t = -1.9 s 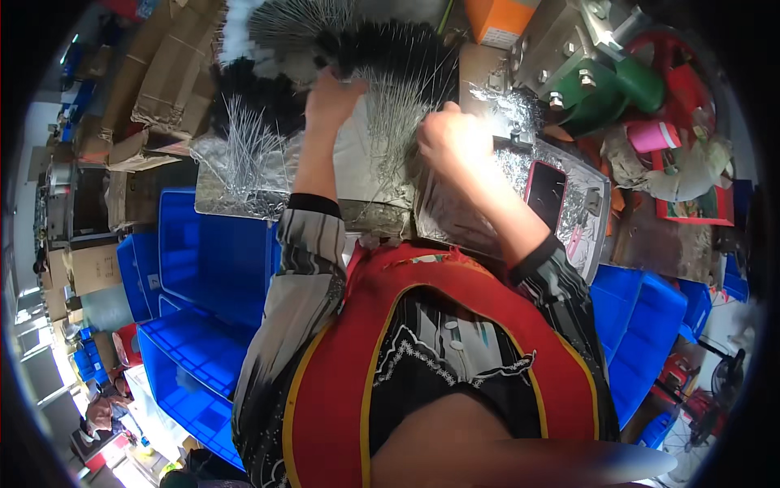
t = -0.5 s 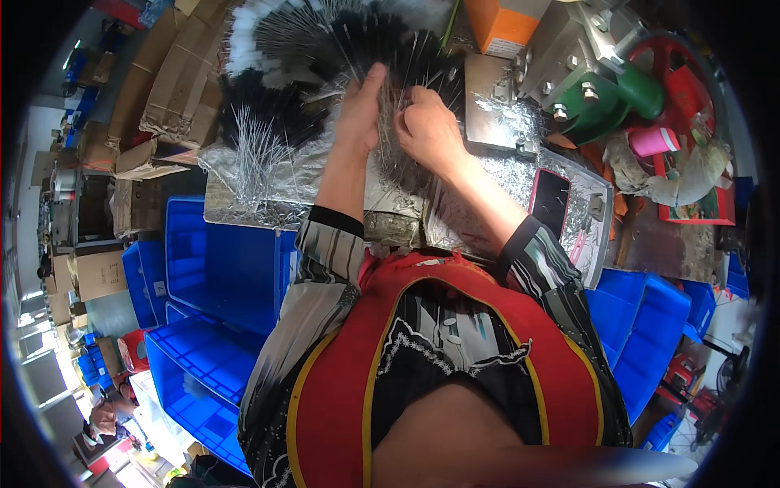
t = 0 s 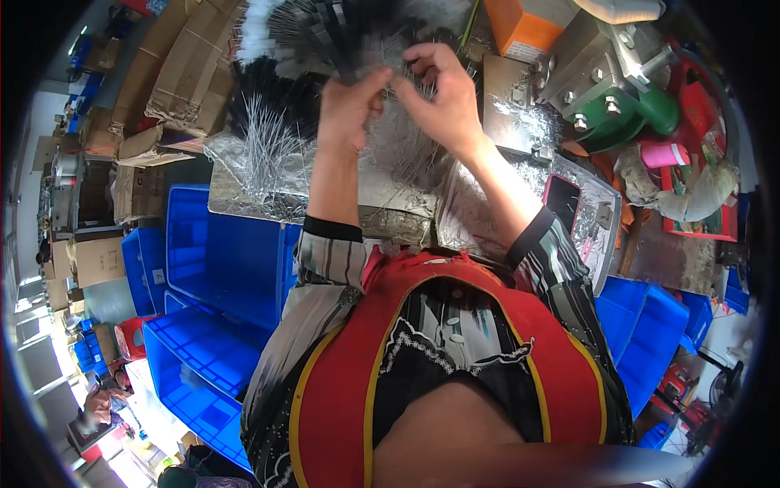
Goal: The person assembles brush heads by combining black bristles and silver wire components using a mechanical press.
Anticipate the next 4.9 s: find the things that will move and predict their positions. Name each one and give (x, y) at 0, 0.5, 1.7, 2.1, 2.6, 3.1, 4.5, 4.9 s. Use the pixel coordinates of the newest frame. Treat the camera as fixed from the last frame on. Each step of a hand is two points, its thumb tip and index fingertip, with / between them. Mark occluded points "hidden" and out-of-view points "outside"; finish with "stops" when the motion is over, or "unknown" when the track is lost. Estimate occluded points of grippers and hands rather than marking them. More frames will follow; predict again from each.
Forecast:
large bundle of black wire-stem brushes: (356, 51) (262, 99) (275, 100) (272, 101) (293, 100) (343, 57) (321, 119) (317, 112)
small bunch of black wire-stem brushes: hidden (362, 45) (407, 31) (414, 27) (385, 64) hidden hidden hidden
left hand: (385, 71)/(378, 66) (305, 95)/(301, 91) (321, 112)/(316, 106) (315, 107)/(312, 99) (331, 106)/(329, 104) (346, 85)/(363, 74) (348, 137)/(344, 135) (354, 122)/(355, 115)
right hand: (400, 84)/(412, 62) (343, 85)/(365, 69) (393, 46)/(400, 47) (400, 40)/(399, 43) (386, 76)/(383, 89) (371, 102)/(367, 87) (355, 74)/(355, 36) (347, 130)/(335, 58)

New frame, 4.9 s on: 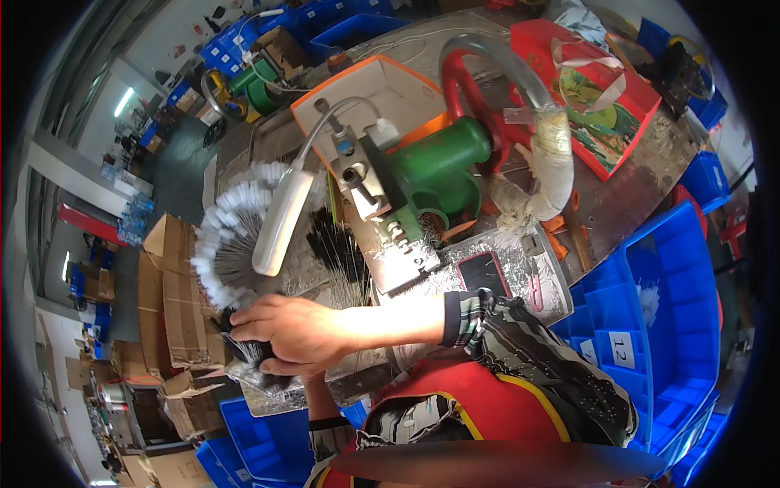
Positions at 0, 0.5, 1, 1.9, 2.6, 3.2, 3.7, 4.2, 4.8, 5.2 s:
large bundle of black wire-stem brushes: (262, 351) (291, 323) (309, 316) (333, 368) (323, 340) (292, 345) (304, 333) (273, 333) (362, 288) (362, 278)
red press handwheel with cloth-wrapped rim: (508, 129) (508, 129) (508, 129) (508, 129) (508, 129) (508, 129) (508, 129) (508, 129) (508, 129) (527, 141)
left hand: (305, 324)/(305, 317) (319, 326)/(320, 321) (337, 324)/(322, 310) (346, 383)/(333, 358) (328, 355)/(321, 337) (294, 330)/(293, 321) (330, 309)/(312, 292) (274, 319)/(272, 307) (351, 279)/(348, 267) (355, 261)/(351, 254)
right hand: (272, 364)/(244, 332) (297, 301)/(279, 283) (269, 320)/(255, 293) (345, 365)/(343, 350) (335, 343)/(331, 329) (292, 360)/(260, 316) (267, 339)/(274, 319) (347, 304)/(341, 285) (473, 253)/(469, 243) (525, 185)/(526, 181)

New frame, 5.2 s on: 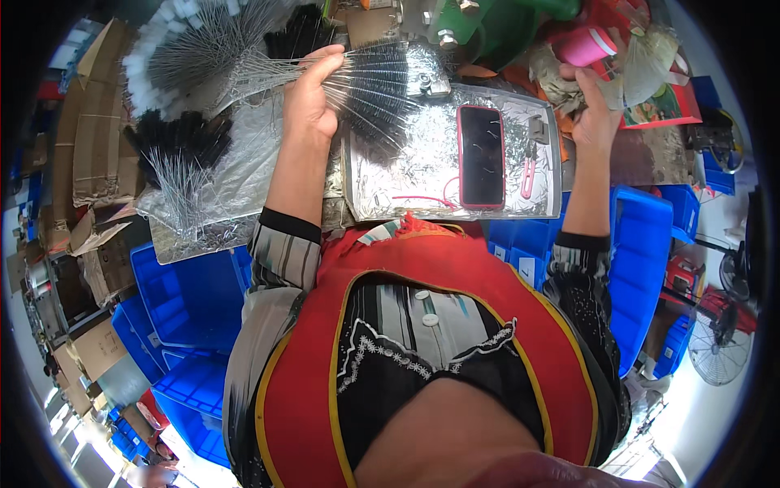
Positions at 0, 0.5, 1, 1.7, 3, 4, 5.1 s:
right hand: (579, 72)/(579, 69) (619, 55)/(618, 72) (608, 63)/(604, 79) (609, 58)/(612, 79) (614, 54)/(613, 73) (616, 53)/(618, 69) (610, 57)/(612, 75)

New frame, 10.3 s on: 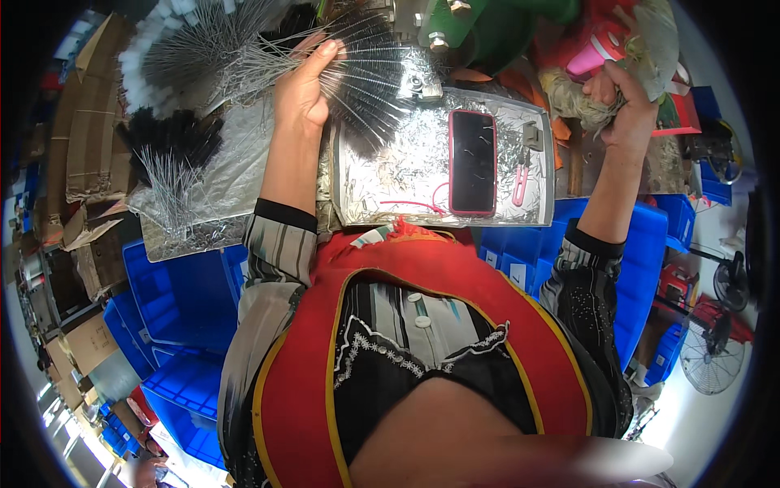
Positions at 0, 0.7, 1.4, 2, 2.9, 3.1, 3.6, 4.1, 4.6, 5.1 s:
left hand: (334, 44)/(330, 37) (334, 40)/(327, 36) (337, 36)/(329, 35) (333, 46)/(325, 39) (330, 34)/(328, 36) (325, 32)/(325, 36) (333, 34)/(328, 33) (339, 41)/(327, 29) (341, 40)/(330, 28) (325, 42)/(312, 33)
right hand: (612, 65)/(611, 85) (602, 75)/(599, 89) (610, 68)/(608, 83) (611, 69)/(612, 94) (612, 66)/(615, 91) (610, 68)/(612, 93) (590, 77)/(588, 86) (610, 72)/(602, 79) (622, 63)/(619, 76) (606, 71)/(606, 94)

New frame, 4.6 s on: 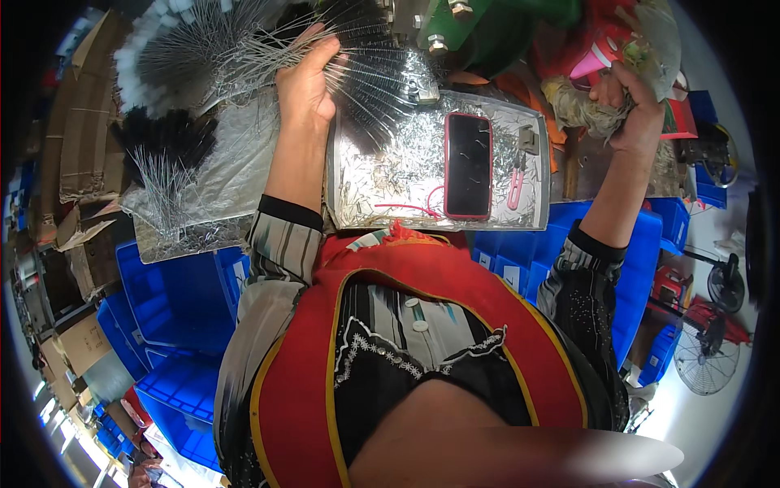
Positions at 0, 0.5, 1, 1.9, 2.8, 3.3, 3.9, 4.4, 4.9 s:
left hand: (336, 41)/(325, 29) (320, 44)/(307, 34) (321, 41)/(308, 32) (319, 40)/(307, 34) (322, 49)/(320, 47) (325, 46)/(322, 45) (316, 44)/(315, 43) (322, 34)/(321, 35) (331, 34)/(331, 35)
right hand: (620, 68)/(617, 81) (604, 76)/(603, 98) (620, 64)/(621, 84) (614, 71)/(612, 83) (592, 78)/(591, 94) (614, 72)/(613, 84) (610, 71)/(614, 93) (619, 65)/(622, 80) (607, 77)/(608, 99)

